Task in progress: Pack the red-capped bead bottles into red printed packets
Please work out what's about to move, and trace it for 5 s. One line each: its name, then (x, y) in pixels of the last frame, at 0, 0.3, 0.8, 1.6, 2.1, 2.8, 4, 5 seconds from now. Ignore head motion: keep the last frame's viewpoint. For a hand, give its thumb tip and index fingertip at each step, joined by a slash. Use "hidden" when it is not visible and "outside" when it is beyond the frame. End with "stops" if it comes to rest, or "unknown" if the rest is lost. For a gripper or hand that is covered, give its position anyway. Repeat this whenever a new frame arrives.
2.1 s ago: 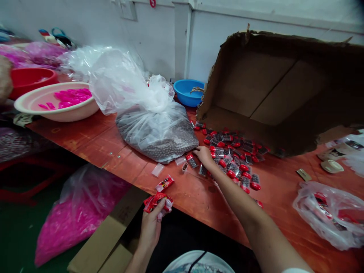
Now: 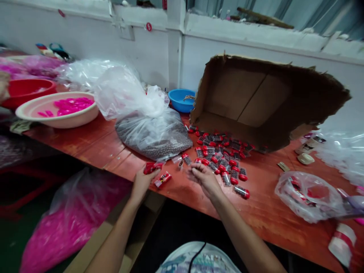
bunch of red printed packets: (152, 168) (180, 182) (189, 182) (153, 192) (160, 192) (188, 197) (205, 196) (214, 197)
red-capped bead bottle: hidden hidden hidden (208, 170) (212, 177) (218, 188) (228, 206) (231, 208)
thin stick: (189, 168) (189, 169) hidden hidden (189, 171) (197, 173) stops
left hand: (162, 171)/(160, 169) (189, 185)/(186, 183) (199, 187)/(197, 183) (160, 190)/(157, 189) (168, 193)/(165, 191) (195, 198)/(193, 195) (215, 196)/(211, 193) (227, 208)/(222, 200)
right hand: (192, 170)/(193, 167) (189, 171)/(187, 168) (199, 182)/(197, 168) (172, 165)/(170, 162) (196, 163)/(193, 160) (216, 192)/(216, 184) (224, 209)/(222, 202) (228, 213)/(227, 197)

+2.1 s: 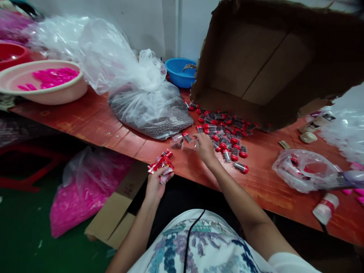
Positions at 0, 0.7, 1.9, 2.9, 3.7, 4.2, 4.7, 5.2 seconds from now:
bunch of red printed packets: (161, 167) (188, 171) (205, 171) (214, 171) (216, 169) (220, 177) (217, 179) (218, 175)
red-capped bead bottle: (212, 153) (218, 164) (227, 179) (230, 181) (236, 181) (236, 182) (269, 184) (274, 185)
thin stick: (189, 148) (197, 150) stops
left hand: (168, 168)/(165, 166) (195, 173)/(193, 170) (215, 170)/(211, 168) (227, 181)/(222, 174) (229, 179)/(224, 173) (232, 184)/(228, 179) (224, 177)/(221, 171) (226, 178)/(225, 175)
right hand: (196, 140)/(193, 137) (216, 167)/(216, 160) (224, 181)/(221, 176) (226, 185)/(227, 171) (231, 188)/(230, 173) (232, 188)/(230, 176) (262, 188)/(264, 181) (227, 179)/(226, 175)

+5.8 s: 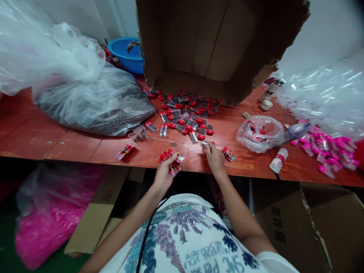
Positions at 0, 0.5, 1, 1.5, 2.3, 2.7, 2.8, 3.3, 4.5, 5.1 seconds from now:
bunch of red printed packets: (171, 159) (169, 158) (168, 157) (173, 153) (177, 156) (179, 158) (179, 158) (177, 162) (163, 158) (166, 159)
red-capped bead bottle: (207, 144) (193, 154) (187, 159) (190, 161) (190, 161) (189, 157) (189, 158) (221, 152) stops
red-capped bead bottle: (193, 136) (193, 136) (193, 136) (193, 136) (193, 136) (193, 136) (193, 136) (193, 136) (190, 153) (186, 160)
left hand: (178, 155)/(176, 154) (172, 152)/(171, 153) (179, 155)/(176, 153) (186, 160)/(181, 158) (189, 161)/(185, 160) (191, 165)/(189, 160) (193, 166)/(190, 161) (186, 163)/(183, 154) (170, 153)/(167, 152) (173, 152)/(171, 152)
right hand: (203, 146)/(204, 144) (193, 160)/(193, 150) (187, 166)/(187, 155) (188, 167)/(189, 159) (191, 166)/(191, 160) (192, 168)/(193, 153) (192, 168)/(192, 156) (219, 157)/(221, 152) (190, 157)/(191, 148) (185, 166)/(184, 154)

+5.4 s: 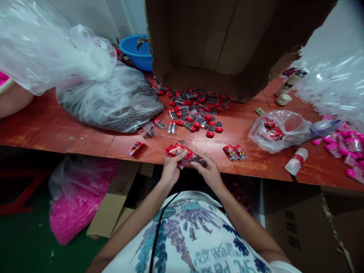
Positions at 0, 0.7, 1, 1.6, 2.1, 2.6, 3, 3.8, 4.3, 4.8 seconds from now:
bunch of red printed packets: (176, 152) (181, 151) (181, 151) (184, 152) (185, 153) (186, 154) (185, 161) (181, 152) (179, 156) (172, 159)
red-capped bead bottle: (195, 157) (197, 159) (197, 159) (197, 157) (199, 159) (198, 160) (221, 153) stops
left hand: (186, 152)/(182, 150) (194, 158)/(189, 155) (195, 159)/(191, 156) (198, 162)/(194, 157) (198, 160)/(193, 157) (200, 162)/(196, 159) (195, 162)/(191, 153) (191, 153)/(188, 151) (186, 153)/(184, 153) (178, 154)/(177, 155)
right hand: (194, 163)/(193, 152) (195, 165)/(196, 156) (196, 165)/(198, 157) (197, 166)/(199, 156) (196, 169)/(198, 156) (199, 169)/(200, 152) (222, 158)/(223, 150) (196, 155)/(191, 146) (205, 127)/(205, 127) (202, 129)/(203, 129)

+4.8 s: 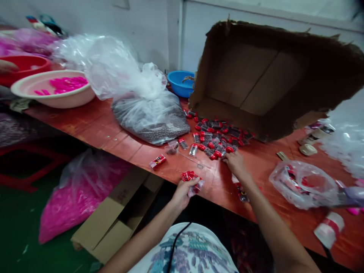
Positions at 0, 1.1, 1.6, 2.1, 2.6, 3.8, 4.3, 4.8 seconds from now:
bunch of red printed packets: (192, 182) (187, 179) (193, 178) (195, 179) (198, 179) (209, 180) (211, 185) (210, 185)
red-capped bead bottle: (230, 162) (230, 162) (223, 173) (214, 185) (214, 185) (218, 191) (219, 192) (239, 186)
left hand: (200, 179)/(197, 179) (194, 178)/(193, 177) (200, 175)/(199, 174) (202, 175)/(201, 175) (209, 178)/(205, 177) (222, 192)/(216, 188) (223, 195)/(220, 189) (219, 189)/(216, 183)
right hand: (224, 158)/(224, 158) (202, 147)/(197, 145) (227, 173)/(222, 169) (215, 195)/(216, 184) (215, 195)/(216, 184) (218, 199)/(219, 186) (220, 199)/(220, 189) (230, 196)/(229, 189)

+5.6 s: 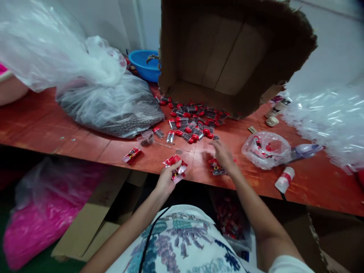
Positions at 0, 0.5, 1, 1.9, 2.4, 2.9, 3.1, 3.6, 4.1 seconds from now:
bunch of red printed packets: (176, 167) (172, 169) (173, 169) (176, 165) (181, 165) (189, 167) (192, 168) (188, 172) (176, 165)
red-capped bead bottle: (216, 139) (210, 147) (192, 165) (194, 170) (196, 172) (198, 169) (201, 170) (231, 164) (230, 162)
left hand: (182, 163)/(180, 163) (176, 160)/(174, 162) (178, 159)/(178, 161) (189, 167)/(185, 164) (193, 171)/(189, 167) (200, 174)/(196, 170) (204, 177)/(199, 174) (196, 171)/(195, 164) (185, 162)/(182, 159)
right hand: (214, 150)/(207, 144) (210, 148)/(207, 145) (190, 170)/(190, 161) (192, 174)/(191, 168) (195, 178)/(193, 165) (197, 177)/(200, 164) (198, 179)/(199, 166) (224, 169)/(226, 164) (192, 164)/(186, 157)

